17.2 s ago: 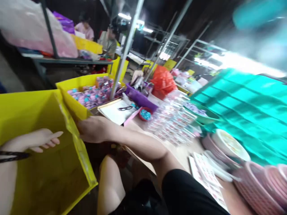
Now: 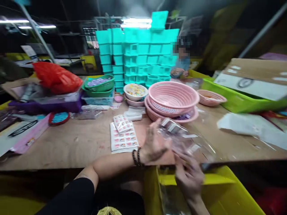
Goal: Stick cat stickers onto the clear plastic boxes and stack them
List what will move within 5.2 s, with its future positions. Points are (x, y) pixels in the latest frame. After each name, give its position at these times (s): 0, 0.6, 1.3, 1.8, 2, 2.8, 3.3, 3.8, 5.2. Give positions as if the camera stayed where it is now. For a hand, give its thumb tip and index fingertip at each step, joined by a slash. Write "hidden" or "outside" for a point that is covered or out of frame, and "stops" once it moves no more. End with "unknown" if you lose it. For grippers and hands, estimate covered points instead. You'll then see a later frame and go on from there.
row of nested clear plastic boxes: (184, 140) (101, 106) hidden hidden hidden hidden hidden hidden (82, 115)
long row of nested clear plastic boxes: hidden hidden outside outside outside outside outside outside (152, 139)
left hand: (170, 143)/(159, 123) (109, 110)/(103, 106) outside unknown
right hand: (174, 159)/(175, 156) (113, 103)/(117, 103) outside outside outside outside outside outside (185, 164)/(194, 145)

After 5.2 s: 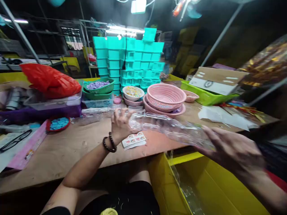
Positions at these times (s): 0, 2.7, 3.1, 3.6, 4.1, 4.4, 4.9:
long row of nested clear plastic boxes: (166, 128) hidden hidden hidden hidden (109, 112) (109, 112)
short stack of clear plastic boxes: hidden outside outside outside (245, 213) (212, 163) (96, 133)
left hand: (140, 127)/(134, 112) (214, 213)/(214, 212) outside outside (224, 188)/(213, 185) (192, 151)/(177, 141) (86, 130)/(81, 130)
right hand: (191, 142)/(195, 127) outside outside outside outside (207, 177)/(223, 178) (100, 142)/(94, 136)

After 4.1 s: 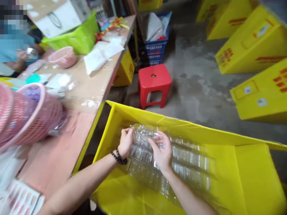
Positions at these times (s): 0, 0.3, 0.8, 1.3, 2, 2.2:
short stack of clear plastic boxes: (146, 136) (34, 205) outside outside hidden hidden
cat sticker sheet: hidden (6, 201) (6, 201) (6, 201) outside outside
left hand: (133, 128)/(132, 130) outside/(12, 199) outside outside outside outside
right hand: (150, 139)/(157, 132) outside outside outside outside outside

